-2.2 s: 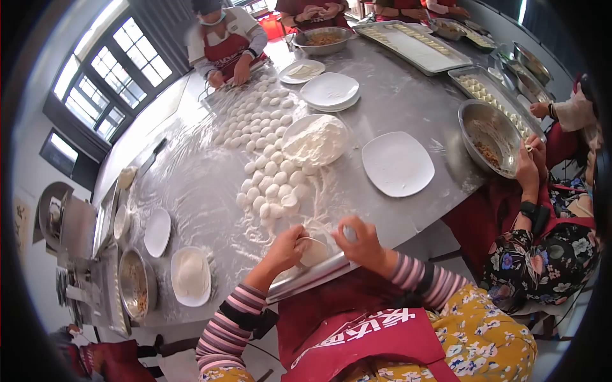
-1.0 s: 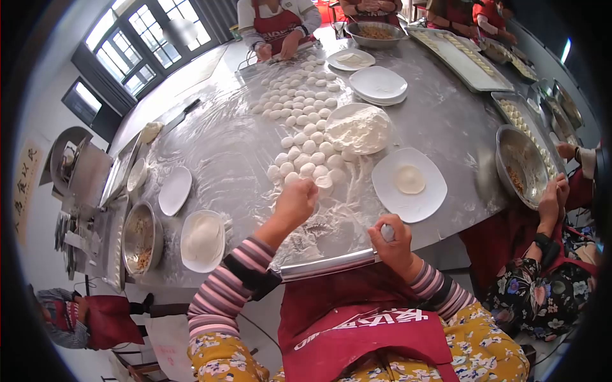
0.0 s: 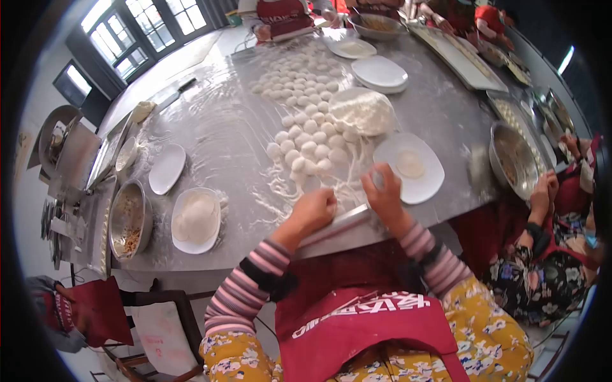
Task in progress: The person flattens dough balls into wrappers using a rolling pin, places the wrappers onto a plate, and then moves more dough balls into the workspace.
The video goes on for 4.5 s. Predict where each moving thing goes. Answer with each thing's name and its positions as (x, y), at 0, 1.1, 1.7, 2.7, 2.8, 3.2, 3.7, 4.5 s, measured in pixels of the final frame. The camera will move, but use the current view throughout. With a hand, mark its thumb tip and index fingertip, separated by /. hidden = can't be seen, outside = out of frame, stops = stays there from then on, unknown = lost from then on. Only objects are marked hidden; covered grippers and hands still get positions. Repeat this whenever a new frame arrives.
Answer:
metal rolling pin with handle: (332, 227) (334, 238) (332, 218) (331, 216) (336, 228) (347, 237) (339, 236) (332, 237)
white dough piece: (337, 206) (342, 213) (341, 202) (337, 199) (342, 211) (408, 167) stops
white dough piece: hidden hidden hidden hidden hidden hidden (333, 205) (343, 216)
left hand: (333, 206)/(330, 204) (335, 211)/(331, 208) (338, 203)/(334, 199) (333, 201)/(331, 200) (336, 207)/(334, 205) (357, 156)/(353, 150) (340, 196)/(335, 188) (333, 207)/(329, 206)
right hand: (364, 177)/(372, 173) (370, 189)/(378, 183) (356, 167)/(363, 159) (356, 167)/(366, 160) (363, 182)/(372, 174) (377, 210)/(387, 201) (371, 195)/(381, 191) (370, 185)/(378, 179)

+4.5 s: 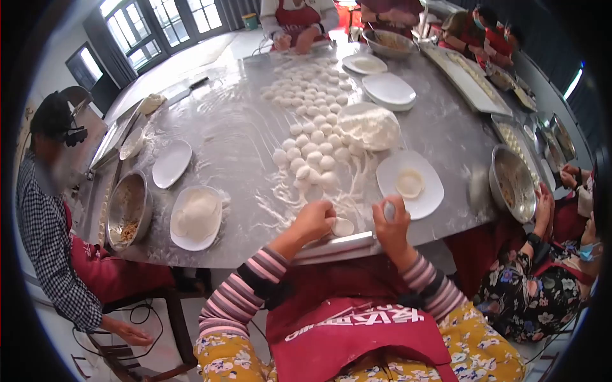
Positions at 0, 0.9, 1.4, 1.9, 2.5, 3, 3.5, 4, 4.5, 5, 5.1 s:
metal rolling pin with handle: (332, 245) (330, 247) (331, 241) (335, 235) (331, 226) (347, 245) (336, 247) (332, 232) (330, 225) (328, 224) (331, 237)
white dough piece: (342, 226) (335, 226) (335, 225) (338, 218) (329, 214) (413, 188) stops
left hand: (334, 216)/(331, 215) (326, 223)/(324, 218) (328, 222)/(325, 220) (332, 220)/(330, 219) (331, 213)/(328, 215) (363, 171)/(361, 165) (336, 206)/(330, 198) (333, 214)/(332, 210) (332, 211)/(329, 210) (332, 211)/(328, 208) (331, 217)/(328, 214)
right hand: (372, 197)/(380, 192) (373, 206)/(384, 200) (371, 199)/(382, 192) (369, 191)/(378, 186) (361, 177)/(371, 171) (377, 218)/(388, 211) (375, 211)/(384, 207) (365, 187)/(373, 182) (358, 174)/(367, 167) (356, 174)/(366, 167) (364, 188)/(375, 180)

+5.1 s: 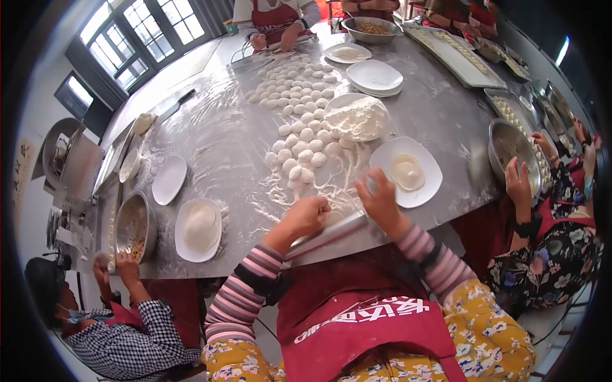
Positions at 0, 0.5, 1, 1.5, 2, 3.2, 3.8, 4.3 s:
metal rolling pin with handle: (327, 235) (330, 244) (331, 246) (331, 247) (336, 247) (327, 238) (327, 228) (327, 237)
white dough piece: (332, 218) (334, 223) (334, 217) (335, 221) (340, 211) (394, 170) stops
left hand: (327, 215)/(325, 212) (328, 212)/(325, 211) (328, 215)/(321, 214) (328, 216)/(325, 215) (338, 198)/(334, 198) (326, 214)/(325, 210) (329, 212)/(326, 211) (324, 214)/(323, 211)
right hand: (355, 182)/(365, 173) (365, 195)/(375, 186) (366, 194)/(374, 188) (368, 201)/(378, 195) (371, 210)/(380, 204) (362, 190)/(371, 186) (353, 175)/(361, 169) (360, 185)/(369, 179)

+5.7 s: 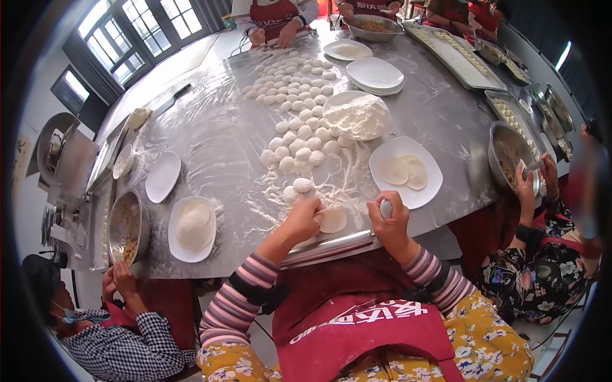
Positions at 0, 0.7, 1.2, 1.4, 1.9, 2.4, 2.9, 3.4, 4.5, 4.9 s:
metal rolling pin with handle: (327, 248) (323, 224) (346, 245) (337, 248) (324, 240) (326, 226) (323, 227) (324, 237) (330, 233) (328, 246)
white dough piece: (332, 220) (329, 217) (411, 170) stops
white dough piece: (302, 185) (302, 185) (304, 185) (304, 184) (324, 218) (336, 209) (332, 205) (333, 217) (336, 217) (332, 229)
left hand: (323, 214)/(322, 212) (326, 208)/(325, 207) (368, 160)/(365, 159) (306, 176)/(297, 171) (324, 212)/(322, 209) (335, 210)/(333, 207) (326, 210)/(325, 206) (324, 213)/(323, 210) (327, 216)/(325, 216) (319, 221)/(321, 218)
right hand: (365, 198)/(373, 192) (346, 167)/(354, 158) (371, 210)/(381, 202) (371, 211)/(381, 204) (360, 193)/(369, 187) (352, 174)/(361, 168) (352, 176)/(361, 169) (357, 184)/(366, 177) (360, 186)/(369, 179) (367, 200)/(378, 194)

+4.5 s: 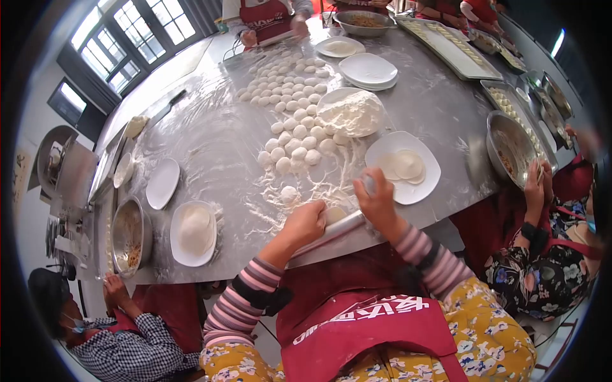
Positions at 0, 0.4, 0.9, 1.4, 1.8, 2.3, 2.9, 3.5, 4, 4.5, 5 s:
metal rolling pin with handle: (327, 232) (325, 245) (337, 244) (334, 248) (321, 232) (322, 222) (320, 233) (325, 246) (326, 241) (324, 237) (324, 235)
white dough piece: (334, 215) (330, 227) (345, 215) (384, 166) stops
white dough piece: (289, 195) (289, 195) (289, 195) (288, 198) (320, 214) (330, 206) (326, 216) (330, 221) (333, 217) stops
left hand: (324, 215)/(323, 214) (317, 220)/(319, 217) (341, 206)/(338, 202) (292, 199)/(282, 189) (326, 209)/(322, 205) (327, 205)/(325, 204) (317, 214)/(315, 211) (319, 217)/(317, 216) (322, 217)/(318, 216) stops
right hand: (355, 183)/(364, 176) (363, 197)/(373, 191) (367, 209)/(377, 201) (369, 208)/(379, 202) (349, 179)/(357, 172) (344, 167)/(352, 160) (351, 177)/(359, 170) (361, 192)/(369, 186) (360, 191)/(369, 183) (357, 184)/(365, 178) (355, 185)/(361, 179)

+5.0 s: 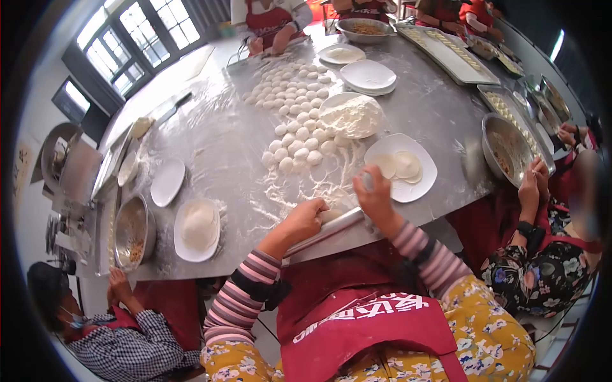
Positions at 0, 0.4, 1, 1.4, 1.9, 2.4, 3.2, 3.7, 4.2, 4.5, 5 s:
metal rolling pin with handle: (325, 230) (338, 239) (366, 232) (359, 237) (334, 234) (326, 227) (324, 223) (323, 225) (325, 225) (324, 222) (319, 221)
white dough piece: (332, 213) (352, 203) (390, 171) stops
white dough piece: hidden hidden (317, 157) (320, 185) (323, 218) (328, 211) (331, 205) (330, 205) (334, 209) (332, 204) (325, 206)
left hand: (321, 216)/(324, 214) (357, 187)/(354, 186) (316, 157)/(316, 151) (321, 182)/(319, 173) (325, 210)/(324, 206) (327, 209)/(323, 207) (328, 204)/(326, 206) (326, 203)/(322, 203) (328, 204)/(324, 203) (326, 208)/(324, 205) (320, 210)/(320, 207)
right hand: (355, 182)/(360, 176) (367, 212)/(374, 205) (362, 208)/(372, 196) (363, 204)/(373, 195) (355, 183)/(366, 173) (347, 176)/(356, 167) (345, 173)/(349, 167) (346, 172)/(354, 163) (352, 176)/(359, 169) (349, 171)/(356, 164) (345, 167)/(352, 158)

